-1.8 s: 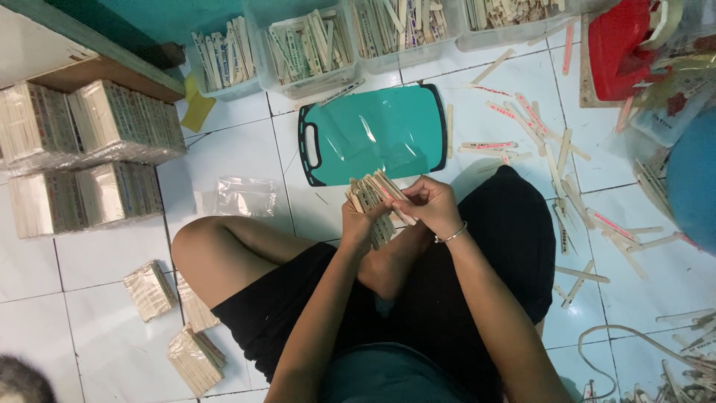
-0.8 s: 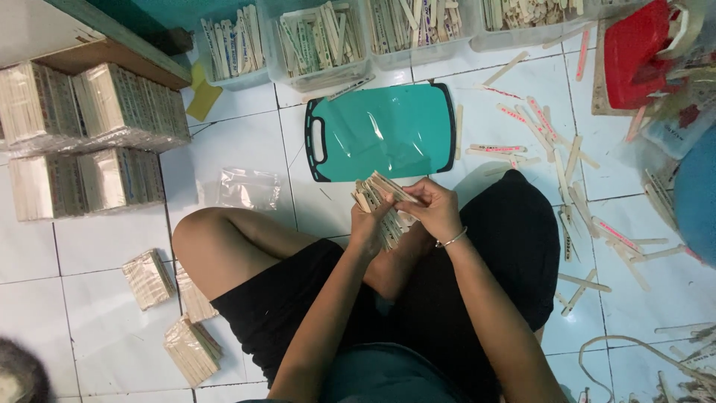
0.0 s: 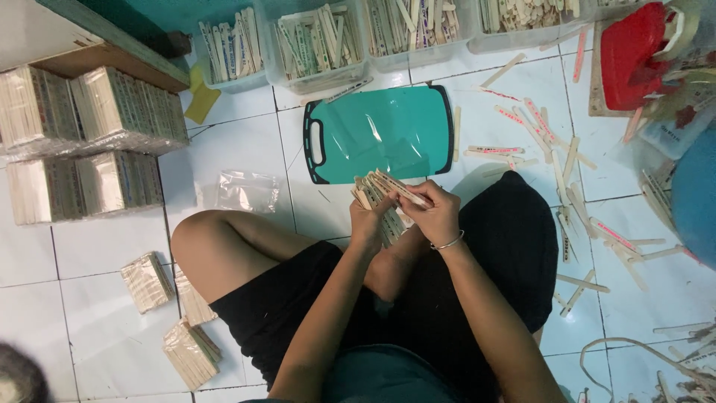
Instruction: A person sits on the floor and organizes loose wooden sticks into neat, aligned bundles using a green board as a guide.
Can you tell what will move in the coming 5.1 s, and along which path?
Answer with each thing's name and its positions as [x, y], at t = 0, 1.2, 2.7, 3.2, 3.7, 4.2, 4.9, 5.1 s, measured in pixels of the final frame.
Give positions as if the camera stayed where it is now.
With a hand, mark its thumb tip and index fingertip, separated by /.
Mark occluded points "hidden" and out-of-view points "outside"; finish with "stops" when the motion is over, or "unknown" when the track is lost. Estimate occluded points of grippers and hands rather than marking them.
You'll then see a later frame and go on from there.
large bundle of wooden sticks: [387, 200] [396, 194] [402, 190] [402, 188] [403, 188] [403, 185] [411, 180] [411, 179]
left hand: [396, 191]/[389, 190] [400, 191]/[392, 184] [405, 188]/[397, 188] [404, 184]/[396, 179] [401, 179]/[395, 176] [405, 185]/[399, 178] [410, 184]/[398, 185] [405, 185]/[396, 187]
right hand: [400, 200]/[408, 191] [402, 195]/[419, 181] [406, 191]/[423, 179] [409, 188]/[426, 178] [414, 186]/[424, 178] [404, 198]/[424, 178] [412, 190]/[437, 172] [411, 191]/[437, 171]

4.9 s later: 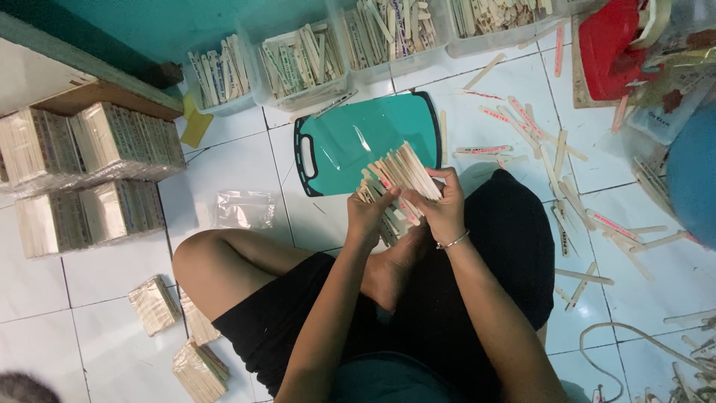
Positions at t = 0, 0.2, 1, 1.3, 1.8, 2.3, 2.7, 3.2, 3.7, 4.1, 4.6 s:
large bundle of wooden sticks: [399, 184] [400, 183] [411, 177] [460, 141] [503, 128] [510, 130] [496, 131] [426, 153] [397, 168] stops
left hand: [399, 188]/[388, 190] [395, 190]/[387, 192] [390, 161]/[394, 169] [454, 138]/[446, 153] [482, 135]/[471, 129] [490, 134]/[484, 137] [472, 142]/[467, 136] [416, 152]/[409, 148] [383, 148]/[387, 157] [381, 153]/[373, 153] [400, 193]/[392, 144]
right hand: [401, 194]/[424, 174] [400, 194]/[424, 173] [404, 197]/[430, 172] [446, 163]/[485, 141] [485, 144]/[532, 128] [489, 143]/[542, 133] [477, 148]/[527, 130] [423, 173]/[444, 136] [393, 177]/[403, 147] [399, 181]/[391, 144] [400, 181]/[388, 140]

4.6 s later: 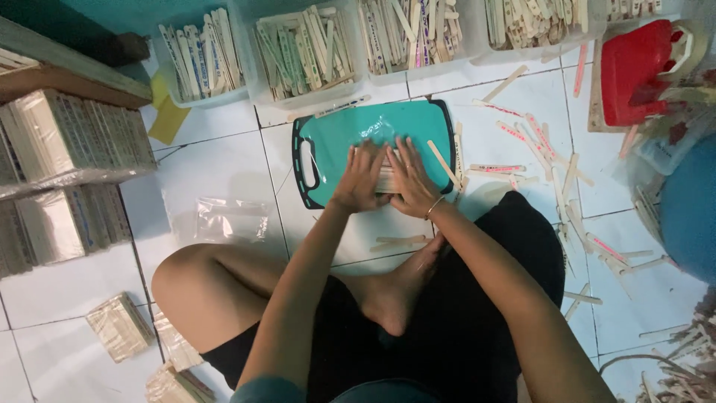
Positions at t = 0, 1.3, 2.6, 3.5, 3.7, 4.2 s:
large bundle of wooden sticks: [385, 174] [426, 155] [409, 173] [401, 165] [391, 160] [393, 162]
clear plastic bag: [369, 146] [346, 152] [346, 146] [342, 157] [349, 163] [385, 162]
left hand: [390, 201]/[386, 147] [365, 176]/[364, 172] [362, 165]/[363, 170] [374, 181]/[381, 170] [383, 190]/[393, 176] [393, 172]/[393, 152]
right hand: [393, 190]/[386, 147] [424, 182]/[434, 143] [417, 199]/[412, 157] [400, 190]/[404, 150] [398, 185]/[395, 146] [411, 183]/[413, 149]

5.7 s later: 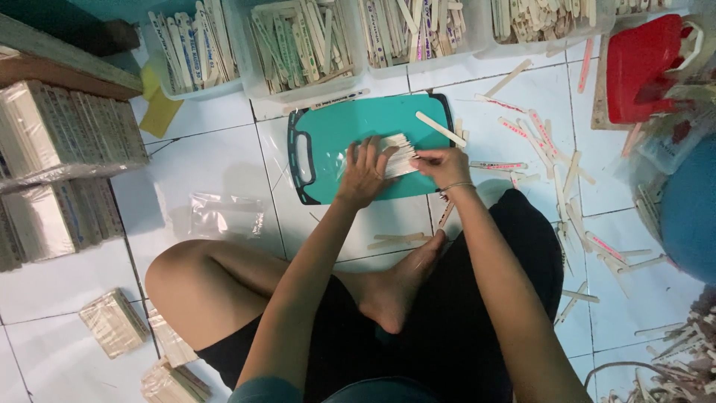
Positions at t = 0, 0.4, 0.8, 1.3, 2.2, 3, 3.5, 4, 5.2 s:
large bundle of wooden sticks: [386, 158] [374, 162] [362, 166] [379, 159] [364, 159] [376, 166] [378, 169] [370, 167] [364, 168]
clear plastic bag: [378, 160] [370, 162] [363, 166] [376, 160] [366, 157] [376, 166] [378, 169] [370, 167] [365, 168]
left hand: [393, 182]/[388, 151] [392, 183]/[391, 149] [394, 183]/[393, 152] [386, 183]/[383, 156] [394, 174]/[383, 140] [379, 170]/[386, 143] [398, 193]/[385, 153] stops
right hand: [411, 164]/[418, 153] [405, 168]/[411, 158] [399, 171]/[402, 162] [416, 163]/[414, 156] [400, 162]/[411, 149] [405, 154]/[422, 141] [409, 153]/[418, 143] [403, 161]/[413, 143] [398, 162]/[402, 138]

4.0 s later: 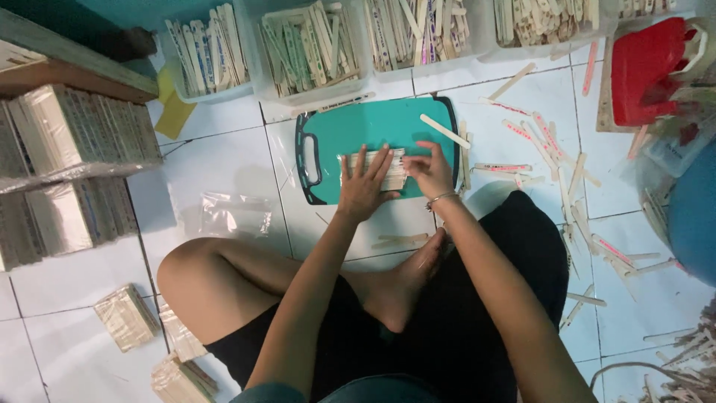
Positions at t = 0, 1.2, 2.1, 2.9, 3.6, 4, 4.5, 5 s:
left hand: [399, 197]/[392, 153] [397, 194]/[383, 150] [389, 197]/[378, 151] [390, 191]/[377, 148] [393, 189]/[376, 146] [382, 174]/[375, 145] [382, 195]/[380, 151] [389, 186]/[387, 144]
right hand: [406, 165]/[416, 146] [401, 165]/[405, 141] [398, 162]/[410, 132] [399, 159]/[405, 137] [399, 162]/[408, 139] [401, 160]/[408, 141] [400, 177]/[410, 148] [413, 158]/[425, 144]

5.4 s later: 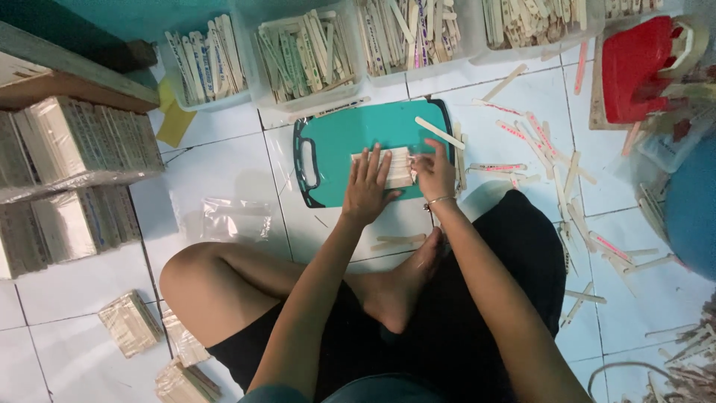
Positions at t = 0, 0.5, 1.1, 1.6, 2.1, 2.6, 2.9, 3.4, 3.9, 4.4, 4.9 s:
large bundle of wooden sticks: [381, 169] [377, 166] [373, 159] [373, 159] [376, 165] [375, 170] [367, 170] [366, 170] [366, 168] [364, 163] [363, 163]
clear plastic bag: [384, 169] [380, 166] [378, 159] [378, 158] [382, 164] [379, 170] [372, 169] [371, 169] [371, 168] [367, 163] [368, 162]
small handful of wooden sticks: hidden hidden hidden outside [357, 119] [354, 116] [361, 117] [360, 118] [357, 117] [365, 113] [365, 113]
single wooden stick: hidden hidden hidden hidden hidden hidden hidden [361, 122] [361, 121] [427, 154] [393, 172]
left hand: [400, 192]/[389, 151] [400, 190]/[393, 151] [396, 179]/[384, 145] [396, 178]/[385, 144] [397, 184]/[392, 150] [394, 191]/[388, 156] [386, 189]/[377, 153] [385, 187]/[374, 151] [386, 185]/[370, 149] stops
right hand: [419, 161]/[423, 143] [408, 164]/[415, 131] [525, 2]/outside [534, 0]/outside [380, 127]/[374, 114] [380, 118]/[384, 123] [391, 120]/[392, 120] [390, 135]/[391, 130] [383, 127]/[387, 127] [452, 149]/[449, 147] [409, 174]/[405, 164]

